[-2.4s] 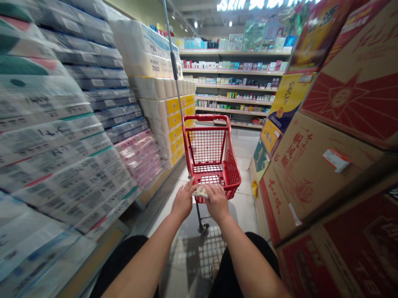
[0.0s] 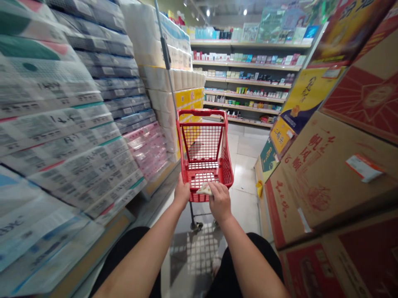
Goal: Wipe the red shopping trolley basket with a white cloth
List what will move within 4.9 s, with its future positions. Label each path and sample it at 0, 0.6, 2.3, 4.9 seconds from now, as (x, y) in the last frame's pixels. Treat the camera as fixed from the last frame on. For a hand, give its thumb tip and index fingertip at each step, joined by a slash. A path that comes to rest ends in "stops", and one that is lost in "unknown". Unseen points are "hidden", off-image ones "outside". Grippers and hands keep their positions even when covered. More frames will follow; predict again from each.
white cloth: (205, 190) (205, 190) (204, 204) (208, 191)
right hand: (211, 192)/(207, 182) (212, 194)/(207, 187) (205, 207)/(202, 203) (213, 195)/(210, 186)

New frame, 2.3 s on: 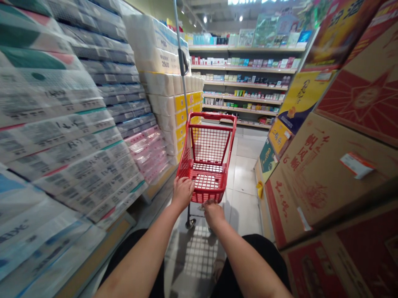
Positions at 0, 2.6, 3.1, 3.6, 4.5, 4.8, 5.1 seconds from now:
white cloth: (206, 205) (210, 192) (209, 192) (215, 189) (203, 206) (203, 209) (204, 201)
right hand: (207, 208)/(203, 204) (214, 196)/(211, 187) (214, 196)/(210, 187) (211, 199)/(206, 192) (205, 203)/(202, 204) (207, 205)/(204, 209) (211, 202)/(207, 202)

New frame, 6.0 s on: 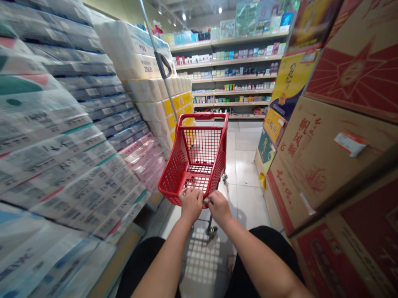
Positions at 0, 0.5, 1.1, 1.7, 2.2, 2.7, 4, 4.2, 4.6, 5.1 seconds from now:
red shopping trolley: (197, 162) (199, 164) (206, 163) (208, 162) stops
white cloth: (206, 200) (205, 200) (202, 193) (196, 186) (201, 181) (201, 180) (200, 183) (193, 195) (192, 201) (193, 205)
left hand: (201, 191)/(203, 197) (202, 201)/(205, 203) (193, 193)/(194, 201) (190, 191)/(193, 195) (190, 191)/(192, 195) (188, 191)/(191, 195) (188, 192)/(190, 196) (187, 192)/(190, 196) (184, 193)/(188, 195) (184, 194)/(188, 196)
right hand: (212, 201)/(208, 203) (211, 197)/(203, 191) (203, 200)/(195, 194) (203, 187)/(195, 180) (207, 183)/(200, 175) (205, 184)/(198, 176) (203, 188)/(196, 181) (197, 194)/(192, 191) (197, 200)/(191, 200) (194, 205)/(191, 208)

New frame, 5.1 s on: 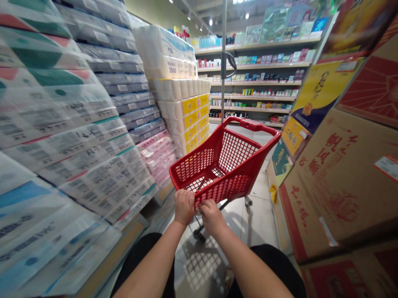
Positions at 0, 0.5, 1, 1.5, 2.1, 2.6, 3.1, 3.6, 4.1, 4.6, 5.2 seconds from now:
red shopping trolley: (221, 166) (220, 165) (221, 165) (221, 164) (225, 162) (226, 170) (222, 175) (225, 177) (233, 175) (224, 179) (227, 175)
white cloth: (200, 208) hidden hidden hidden (205, 198) (200, 208) (201, 220) (205, 220) (202, 208) stops
left hand: (192, 195)/(196, 198) (192, 195)/(195, 197) (192, 197)/(195, 198) (198, 190)/(201, 189) (198, 186)/(201, 187) (198, 195)/(197, 196) (196, 191)/(196, 190) (197, 193)/(198, 197) (195, 193)/(196, 196) (193, 197)/(194, 200) (192, 191)/(193, 194)
right hand: (201, 208)/(197, 211) (201, 209)/(196, 212) (204, 207)/(198, 208) (205, 203)/(200, 203) (207, 196)/(202, 194) (204, 205)/(201, 203) (200, 208)/(199, 206) (204, 207)/(201, 204) (208, 206)/(203, 205) (205, 210)/(203, 208) (207, 206)/(201, 205)

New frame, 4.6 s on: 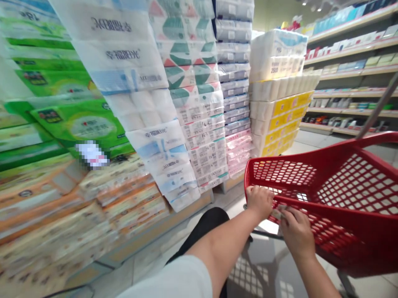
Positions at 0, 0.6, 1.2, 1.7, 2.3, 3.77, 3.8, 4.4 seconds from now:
white cloth: (279, 214) (277, 214) (284, 212) (274, 215) (268, 214) (282, 209) (283, 210) (286, 207)
left hand: (272, 195)/(271, 199) (271, 189)/(271, 193) (273, 189)/(271, 193) (272, 190)/(271, 192) stops
right hand: (282, 216)/(280, 212) (284, 213)/(277, 208) (285, 212)/(277, 207) (277, 215)/(270, 210) (269, 213)/(265, 210) (286, 210)/(281, 209) (286, 210)/(281, 209) (292, 209)/(286, 205)

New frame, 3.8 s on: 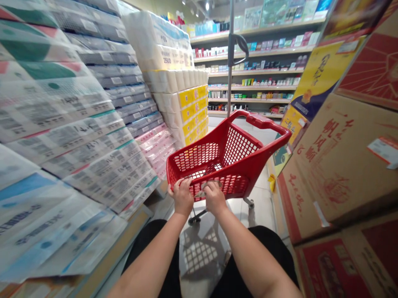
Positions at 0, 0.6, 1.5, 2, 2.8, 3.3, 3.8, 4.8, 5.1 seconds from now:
red shopping trolley: (222, 162) (221, 162) (218, 162) (219, 161) (217, 162) (215, 163) (213, 165) (208, 164) (207, 164)
white cloth: (202, 193) (204, 189) (210, 192) (216, 188) (219, 181) (224, 179) (226, 181) (211, 175) (219, 169)
left hand: (188, 189)/(192, 180) (186, 189)/(191, 180) (199, 189)/(200, 177) (198, 190)/(200, 178) (198, 189)/(198, 178) (211, 186)/(212, 172) (207, 188)/(209, 174) (199, 184)/(200, 172) (198, 184)/(199, 173)
right hand: (204, 192)/(201, 193) (207, 188)/(203, 187) (214, 188)/(209, 183) (219, 185)/(217, 179) (220, 182)/(219, 175) (227, 176)/(227, 169) (231, 175)/(231, 166) (211, 180)/(214, 166) (217, 177)/(211, 169)

